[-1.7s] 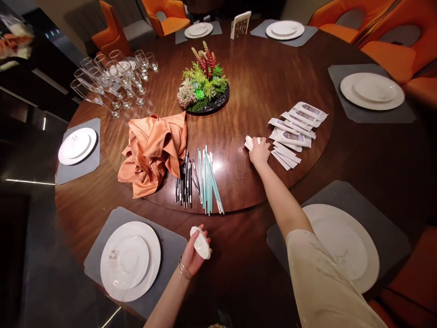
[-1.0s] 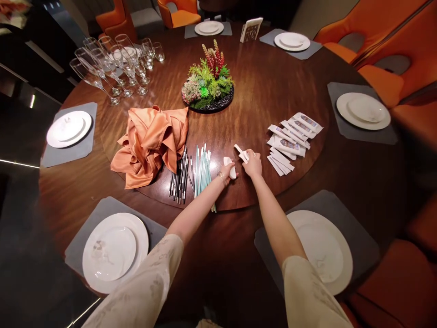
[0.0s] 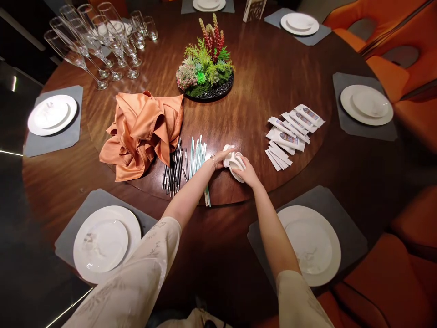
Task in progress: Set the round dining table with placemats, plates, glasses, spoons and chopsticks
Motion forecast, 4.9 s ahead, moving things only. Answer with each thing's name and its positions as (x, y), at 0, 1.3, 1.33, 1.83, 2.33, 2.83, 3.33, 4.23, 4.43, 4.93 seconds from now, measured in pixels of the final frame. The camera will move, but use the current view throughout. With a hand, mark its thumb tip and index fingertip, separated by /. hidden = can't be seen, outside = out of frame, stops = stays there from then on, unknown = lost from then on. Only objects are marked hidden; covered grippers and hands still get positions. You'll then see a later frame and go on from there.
white oval chopstick rest: hidden hidden hidden hidden hidden (103, 285) (155, 259) (165, 239) (165, 238) (166, 231)
left hand: (236, 150)/(237, 153) (201, 200)/(203, 193) (198, 205)/(200, 199) (149, 255)/(157, 233) (87, 286)/(107, 253) (95, 272)/(111, 251) (86, 249)/(103, 232) (51, 277)/(74, 255) (49, 280)/(73, 256) (55, 285)/(78, 258)
right hand: (232, 169)/(234, 157) (207, 201)/(214, 186) (203, 205)/(210, 190) (142, 265)/(145, 239) (82, 298)/(91, 277) (76, 303)/(83, 307) (163, 240)/(157, 250) (164, 241)/(170, 233) (168, 244)/(163, 234) (166, 240)/(171, 227)

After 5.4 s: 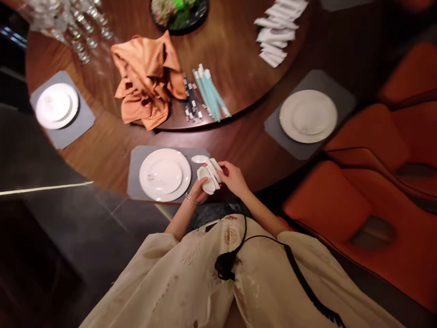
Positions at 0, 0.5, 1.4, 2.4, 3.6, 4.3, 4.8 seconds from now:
white oval chopstick rest: (216, 167) (338, 149) (311, 85) (323, 75) stops
left hand: (209, 177)/(208, 163) (295, 155)/(289, 149) (322, 122)/(297, 124) (384, 74)/(339, 86) outside outside outside
right hand: (216, 172)/(214, 168) (348, 141)/(335, 143) (320, 84)/(320, 90) (361, 68)/(345, 79) outside outside outside

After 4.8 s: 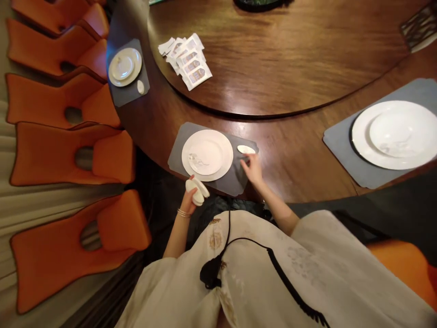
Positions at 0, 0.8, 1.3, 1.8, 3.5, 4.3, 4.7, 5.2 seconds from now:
white oval chopstick rest: hidden outside (429, 86) (427, 86) outside stops
left hand: (198, 186)/(193, 174) (274, 190)/(263, 181) unknown
right hand: (239, 161)/(240, 155) outside (415, 92)/(415, 96) (397, 97)/(423, 82) unknown

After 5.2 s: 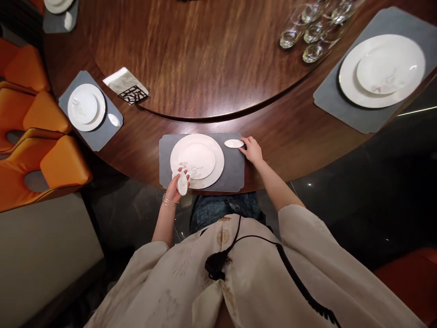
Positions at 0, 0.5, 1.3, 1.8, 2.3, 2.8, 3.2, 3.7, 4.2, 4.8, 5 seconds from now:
white oval chopstick rest: hidden (333, 165) outside (393, 19) (402, 12) stops
white oval chopstick rest: hidden (331, 156) (391, 96) (419, 126) outside outside outside outside outside outside outside
left hand: (180, 174)/(181, 168) (320, 152)/(321, 145) (354, 102)/(358, 97) (383, 137)/(387, 131) outside outside outside outside outside outside outside
right hand: (239, 148)/(239, 139) (327, 168)/(318, 167) outside (374, 37)/(384, 39) (386, 35)/(399, 32) outside outside outside outside outside outside

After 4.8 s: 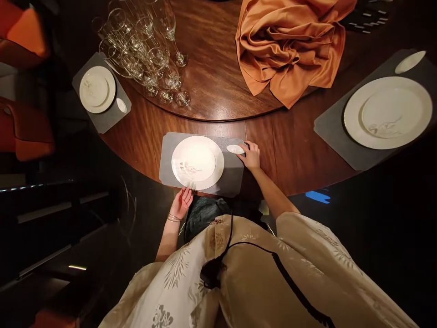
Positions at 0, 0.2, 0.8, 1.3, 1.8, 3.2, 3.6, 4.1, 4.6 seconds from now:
bundle of black chopsticks: (369, 16) (369, 16) (369, 16) (362, 14) (342, 37) (309, 168) (246, 185) (243, 187) (220, 186)
pair of black chopsticks: hidden hidden hidden hidden hidden hidden hidden (271, 170) (261, 162)
left hand: (182, 191)/(185, 188) (183, 189)/(186, 186) (250, 143)/(250, 138) (271, 120)/(251, 109) (261, 125)/(239, 115) (286, 154)/(286, 155) (258, 173)/(252, 170) (252, 169)/(250, 167) (223, 165)/(221, 169)
right hand: (238, 153)/(238, 146) (237, 153)/(239, 142) (346, 89)/(331, 96) (330, 48)/(343, 17) (308, 40)/(314, 31) (291, 174)/(291, 174) (249, 154)/(243, 156) (259, 135)/(263, 146) (262, 141)/(267, 155)

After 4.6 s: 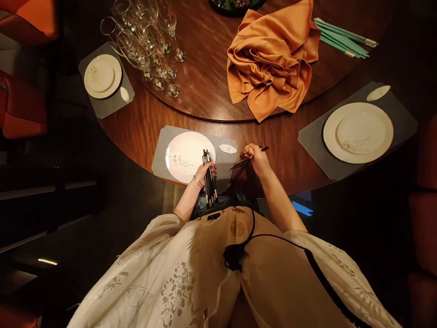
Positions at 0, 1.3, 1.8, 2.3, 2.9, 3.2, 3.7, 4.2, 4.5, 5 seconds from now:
bundle of black chopsticks: (210, 178) (163, 156) (165, 157) (167, 157) (193, 158) (225, 154) (250, 141) (251, 151) (257, 152) (276, 133)
pair of black chopsticks: (249, 159) (222, 162) (222, 162) (222, 163) (215, 167) stops
bundle of teal chopsticks: (343, 39) (343, 39) (343, 39) (343, 39) (343, 39) (337, 37) (331, 45) (330, 54) (332, 53) (350, 55)
left hand: (215, 160)/(213, 164) (167, 140)/(162, 143) (168, 141)/(163, 144) (168, 143)/(163, 146) (187, 152)/(183, 152) (206, 153)/(203, 155) (222, 144)/(220, 143) (222, 150)/(220, 152) (226, 152)/(224, 151) (244, 134)/(243, 132)
right hand: (251, 141)/(255, 154) (216, 171)/(219, 171) (218, 176)/(222, 172) (222, 173)/(228, 171) (322, 93)/(333, 80) (325, 58)/(338, 37) (307, 56)/(326, 41) (319, 56)/(328, 48) (320, 58)/(326, 52) (333, 58)/(328, 62)

